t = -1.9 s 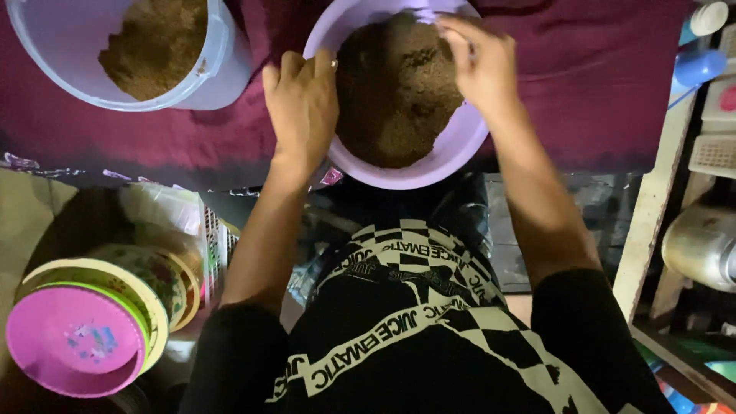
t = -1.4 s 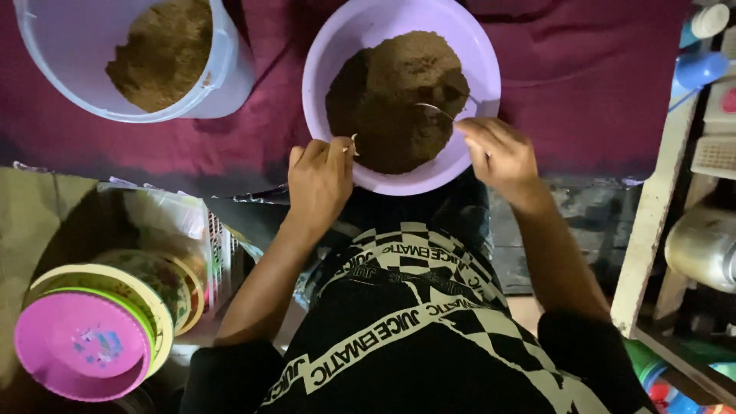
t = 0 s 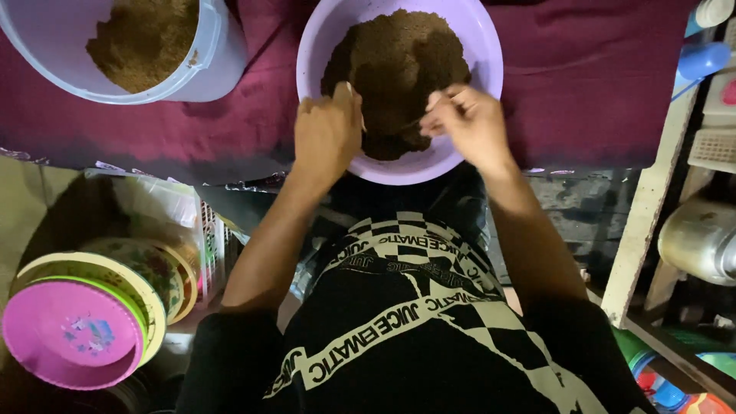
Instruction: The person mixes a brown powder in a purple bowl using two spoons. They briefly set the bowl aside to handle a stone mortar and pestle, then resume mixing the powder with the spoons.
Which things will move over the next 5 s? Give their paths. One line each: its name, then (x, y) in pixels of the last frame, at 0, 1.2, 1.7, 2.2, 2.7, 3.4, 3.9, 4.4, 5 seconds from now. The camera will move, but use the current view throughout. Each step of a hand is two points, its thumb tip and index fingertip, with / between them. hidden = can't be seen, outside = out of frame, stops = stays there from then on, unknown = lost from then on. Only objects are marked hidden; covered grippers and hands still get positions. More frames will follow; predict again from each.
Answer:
metal spoon: (414, 124) (475, 63) (448, 6) (448, 92) (426, 131) (418, 83) (425, 120) (425, 74) (434, 84)
small white spoon: (360, 117) (336, 79) (333, 33) (328, 98) (363, 97) (359, 74) (373, 99) (361, 68) (367, 98)
left hand: (355, 97)/(347, 105) (325, 68)/(320, 77) (322, 33)/(321, 34) (324, 91)/(319, 99) (350, 88)/(348, 99) (355, 73)/(352, 78) (357, 106)/(366, 108) (358, 70)/(353, 77) (349, 104)/(361, 103)
right hand: (433, 99)/(429, 103) (503, 94)/(491, 88) (483, 36)/(476, 26) (487, 110)/(474, 107) (452, 137)/(438, 134) (440, 93)/(431, 84) (476, 130)/(474, 116) (443, 98)/(435, 91) (462, 98)/(449, 91)

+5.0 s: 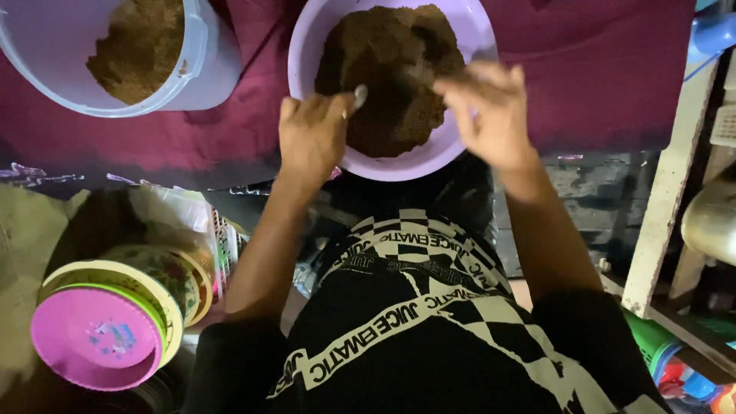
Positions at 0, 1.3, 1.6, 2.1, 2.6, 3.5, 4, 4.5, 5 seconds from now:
metal spoon: (425, 79) (452, 38) (412, 73) (438, 67) (437, 108) (429, 116) (427, 66) (435, 92) (413, 31)
small white spoon: (358, 98) (337, 102) (351, 87) (343, 81) (341, 110) (352, 94) (353, 52) (351, 88) (353, 54)
left hand: (340, 105)/(352, 104) (328, 103)/(330, 106) (340, 90)/(344, 89) (337, 83)/(337, 86) (332, 118)/(332, 122) (353, 101)/(347, 104) (352, 59)/(346, 55) (346, 85)/(347, 88) (342, 57)/(346, 57)
right hand: (455, 92)/(441, 85) (485, 59)/(473, 55) (435, 88)/(424, 81) (457, 86)/(448, 82) (471, 135)/(456, 132) (446, 94)/(433, 100) (445, 59)/(435, 58) (457, 91)/(447, 90) (441, 40)/(428, 41)

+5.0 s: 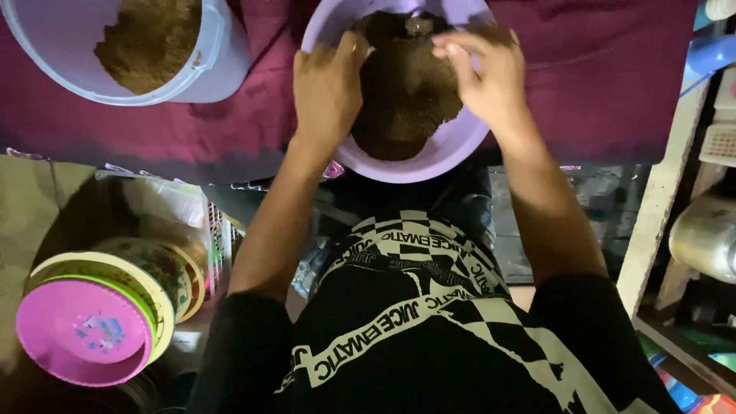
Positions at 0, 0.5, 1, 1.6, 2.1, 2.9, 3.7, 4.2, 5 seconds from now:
metal spoon: (425, 31) (443, 88) (449, 101) (433, 103) (442, 121) (440, 110) (428, 120) (437, 81) (455, 120)
small white spoon: (366, 51) (366, 100) (363, 104) (357, 93) (363, 91) (350, 98) (350, 96) (350, 102) (344, 89)
left hand: (355, 54)/(358, 53) (359, 85)/(357, 93) (356, 90)/(350, 96) (351, 92)/(347, 95) (362, 100)/(354, 91) (340, 98)/(341, 100) (346, 88)/(342, 96) (344, 95)/(339, 100) (348, 98)/(342, 101)
right hand: (454, 42)/(439, 42) (469, 89)/(458, 89) (475, 85)/(459, 91) (462, 115)/(449, 110) (467, 111)/(448, 116) (460, 126)/(449, 119) (452, 137)/(441, 131) (470, 104)/(456, 95) (463, 111)/(466, 116)

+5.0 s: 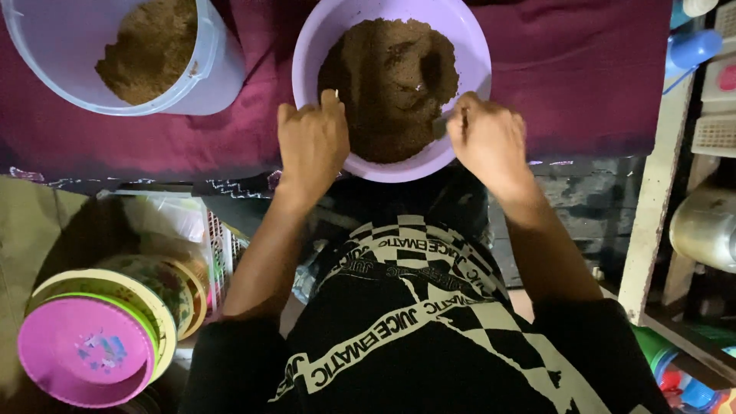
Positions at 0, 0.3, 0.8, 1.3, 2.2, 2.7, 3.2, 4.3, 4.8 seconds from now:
metal spoon: (446, 122) (446, 88) (452, 53) (417, 22) (454, 116) (446, 117) (426, 137) (448, 62) (445, 75)
small white spoon: (337, 97) (343, 89) (328, 82) (335, 36) (325, 109) (321, 97) (328, 105) (324, 61) (330, 101)
left hand: (341, 105)/(336, 108) (339, 77)/(324, 70) (324, 74)/(322, 78) (334, 42)/(324, 36) (320, 92)/(312, 90) (315, 86)/(308, 90) (330, 101)/(316, 104) (321, 63)/(316, 64) (329, 94)/(319, 102)
right hand: (453, 113)/(456, 118) (474, 70)/(459, 74) (469, 72)/(459, 68) (436, 27)/(420, 24) (472, 103)/(468, 110) (465, 92)/(462, 102) (452, 111)/(446, 128) (470, 70)/(461, 70) (468, 91)/(453, 86)

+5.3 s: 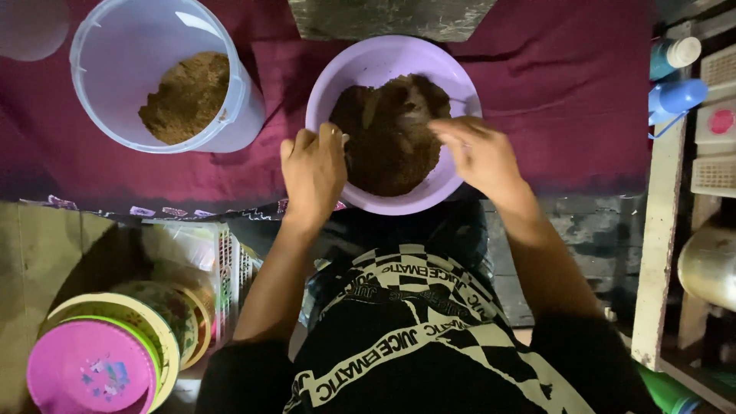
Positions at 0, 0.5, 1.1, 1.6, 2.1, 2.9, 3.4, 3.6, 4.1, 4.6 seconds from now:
metal spoon: (421, 122) (446, 156) (423, 126) (400, 105) (367, 174) (433, 124) (434, 98) (424, 137) (432, 95) (456, 123)
small white spoon: (344, 139) (347, 148) (355, 121) (347, 117) (327, 114) (327, 114) (347, 91) (360, 123) (337, 128) (337, 136)
left hand: (345, 136)/(333, 138) (345, 144)/(339, 151) (348, 116)/(343, 119) (345, 117)/(332, 107) (317, 119)/(318, 116) (315, 116)/(318, 116) (345, 93)/(341, 94) (354, 123)/(351, 124) (332, 128)/(331, 132) (335, 135)/(332, 142)
right hand: (444, 131)/(430, 127) (457, 161)/(451, 163) (439, 120)/(428, 122) (420, 121)/(410, 121) (382, 180)/(376, 184) (445, 138)/(436, 128) (453, 101)/(448, 111) (439, 159)/(431, 154) (441, 111)/(436, 105) (455, 141)/(456, 139)

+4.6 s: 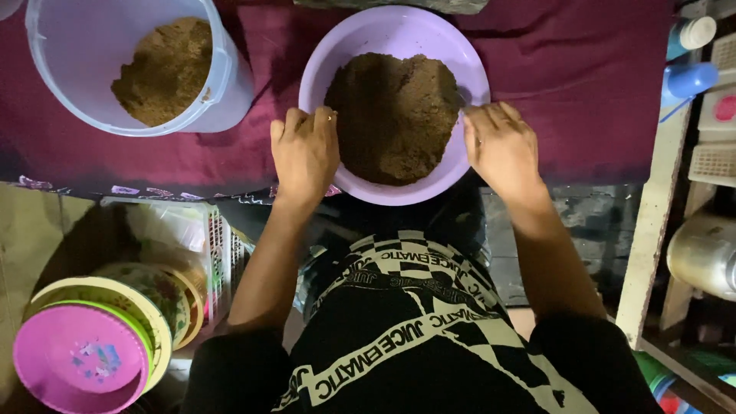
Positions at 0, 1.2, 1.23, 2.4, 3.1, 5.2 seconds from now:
metal spoon: (462, 103) (405, 162) (403, 158) (397, 107) (411, 102) (452, 91)
small white spoon: (332, 116) (372, 159) (374, 152) (322, 108) (327, 106) (336, 92)
left hand: (331, 115)/(327, 123) (360, 149)/(368, 151) (361, 143)/(369, 145) (315, 108)/(310, 109) (314, 109)/(316, 109) (327, 93)/(327, 92)
right hand: (460, 124)/(461, 121) (417, 170)/(414, 163) (416, 164)/(413, 159) (399, 91)/(386, 93) (429, 116)/(420, 111) (467, 99)/(463, 105)

